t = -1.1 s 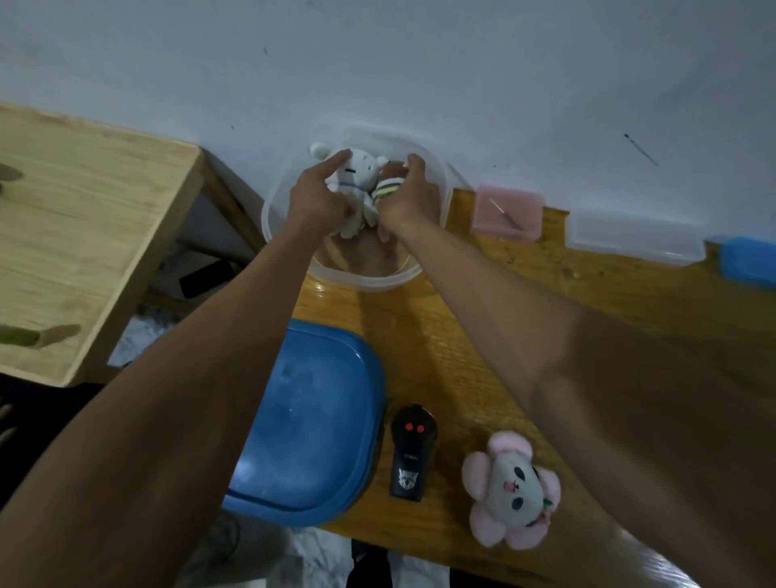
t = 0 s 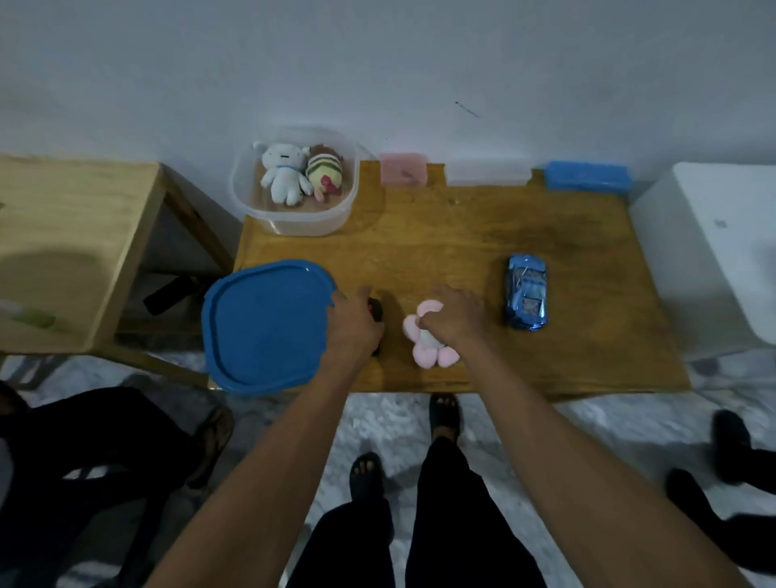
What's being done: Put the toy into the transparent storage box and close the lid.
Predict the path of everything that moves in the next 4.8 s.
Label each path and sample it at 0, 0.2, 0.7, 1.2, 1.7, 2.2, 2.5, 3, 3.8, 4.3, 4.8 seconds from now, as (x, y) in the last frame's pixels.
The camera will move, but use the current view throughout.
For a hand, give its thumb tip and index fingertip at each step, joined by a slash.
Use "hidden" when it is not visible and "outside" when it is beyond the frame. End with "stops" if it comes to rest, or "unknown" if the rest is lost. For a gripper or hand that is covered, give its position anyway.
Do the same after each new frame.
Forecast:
black remote with red buttons: (375, 321) (378, 319) (377, 302) (312, 178) (271, 168) (287, 195) (283, 190) (277, 189) (277, 189) hidden hidden
pink flower plush: (430, 336) (429, 336) (432, 311) (379, 184) (314, 164) (314, 192) (314, 189) (310, 187) (310, 187) hidden hidden
blue plastic lid: (269, 326) (269, 326) (269, 326) (269, 326) (269, 326) (269, 326) (269, 326) (269, 326) (282, 328) (279, 209) (296, 160)
left hand: (379, 323)/(366, 287) (379, 327)/(370, 291) (390, 309)/(379, 279) (317, 189)/(306, 149) (272, 178)/(265, 146) (277, 204)/(288, 168) (285, 184)/(274, 147) (239, 275)/(224, 259) (254, 341)/(226, 301) (258, 234)/(206, 188) (279, 175)/(237, 148)
right hand: (419, 317)/(431, 289) (410, 330)/(438, 298) (415, 296)/(437, 280) (374, 183)/(382, 139) (308, 169)/(317, 130) (311, 196)/(309, 161) (309, 174)/(309, 142) (304, 266)/(317, 249) (301, 320)/(339, 289) (297, 221)/(340, 171) (313, 169)/(352, 137)

